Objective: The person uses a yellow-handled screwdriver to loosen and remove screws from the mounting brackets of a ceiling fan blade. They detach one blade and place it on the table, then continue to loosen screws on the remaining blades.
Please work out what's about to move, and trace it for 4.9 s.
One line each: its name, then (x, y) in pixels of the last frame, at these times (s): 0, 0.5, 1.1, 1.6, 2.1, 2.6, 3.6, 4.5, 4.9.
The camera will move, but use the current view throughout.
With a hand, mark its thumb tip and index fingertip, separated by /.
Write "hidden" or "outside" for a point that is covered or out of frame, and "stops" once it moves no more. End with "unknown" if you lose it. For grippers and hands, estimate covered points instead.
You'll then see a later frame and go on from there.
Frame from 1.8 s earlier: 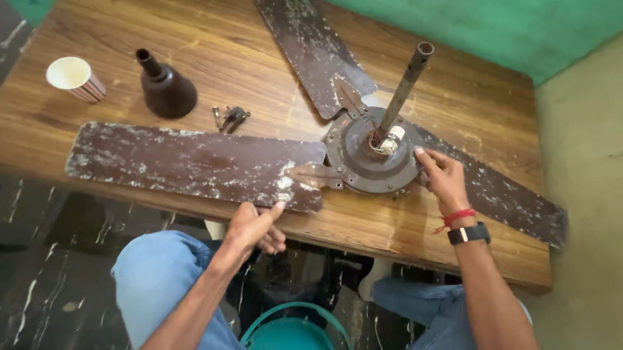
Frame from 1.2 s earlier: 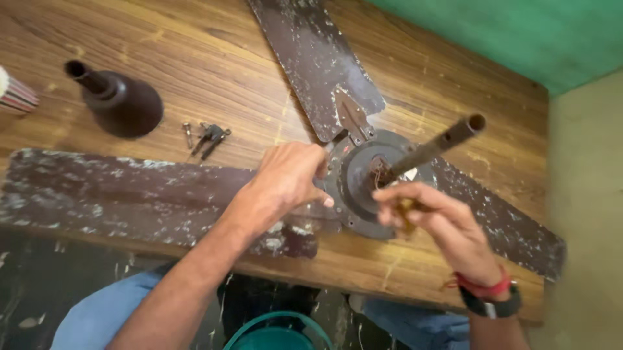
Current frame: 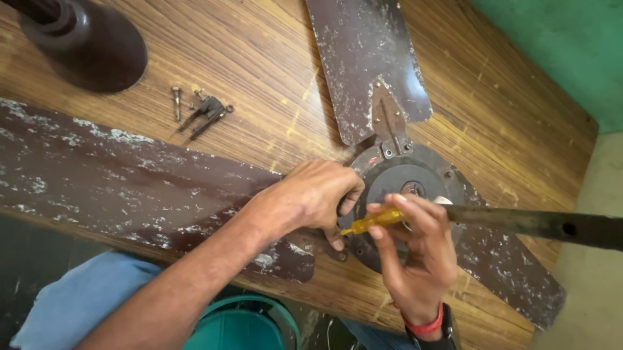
yellow-handled screwdriver: (376, 221) (394, 239) (386, 238) (381, 239) (376, 240) (371, 242) (367, 245) (364, 257) (371, 253)
small metal blade bracket screw: (346, 231) (346, 231) (351, 235) (351, 239) (348, 242) (346, 244) (344, 245) (341, 253) (342, 251)
left hand: (336, 251)/(337, 210) (334, 253)/(338, 208) (332, 255)/(338, 207) (335, 261)/(342, 207) (334, 277)/(347, 184) (331, 258)/(352, 169) (334, 259)/(353, 171) (314, 252)/(348, 173) (318, 249)/(340, 173)
right hand: (375, 226)/(397, 196) (395, 244)/(430, 227) (388, 240)/(410, 227) (387, 238)/(402, 222) (375, 237)/(391, 227) (372, 238)/(386, 230) (365, 242)/(375, 235) (358, 254)/(374, 251) (365, 246)/(385, 238)

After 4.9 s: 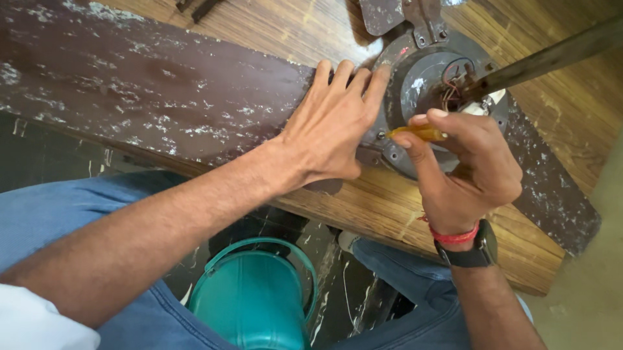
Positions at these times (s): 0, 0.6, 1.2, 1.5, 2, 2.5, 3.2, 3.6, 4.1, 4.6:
right hand: (407, 130)/(437, 108) (412, 128)/(427, 108) (398, 134)/(412, 111) (406, 129)/(434, 109) (417, 132)/(446, 114) (420, 128)/(449, 114) (425, 123)/(453, 112) stops

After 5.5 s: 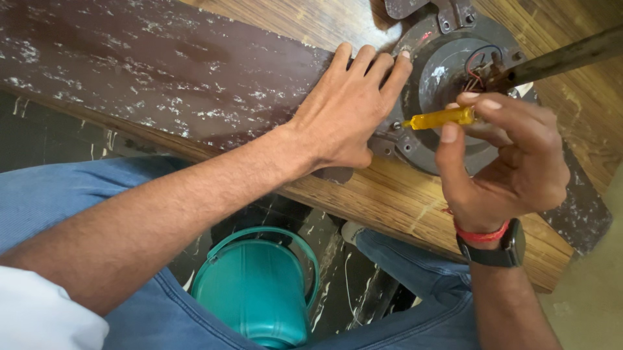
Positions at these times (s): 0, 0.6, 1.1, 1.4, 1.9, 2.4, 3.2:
yellow-handled screwdriver: (441, 118) (440, 120) (440, 117) (442, 118) (443, 117) (442, 116) (454, 115)
small metal blade bracket screw: (396, 125) (398, 125) (396, 125) (398, 124) (398, 125) (398, 125) (409, 123)
left hand: (355, 143)/(400, 51) (355, 142)/(400, 51) (354, 143)/(399, 51) (355, 141)/(400, 51) (354, 139)/(400, 51) (354, 142)/(400, 52) (364, 142)/(412, 53)
right hand: (454, 119)/(485, 102) (448, 120)/(480, 108) (449, 117)/(482, 104) (454, 116)/(484, 106) (456, 118)/(486, 107) (455, 120)/(489, 107) (464, 116)/(498, 105)

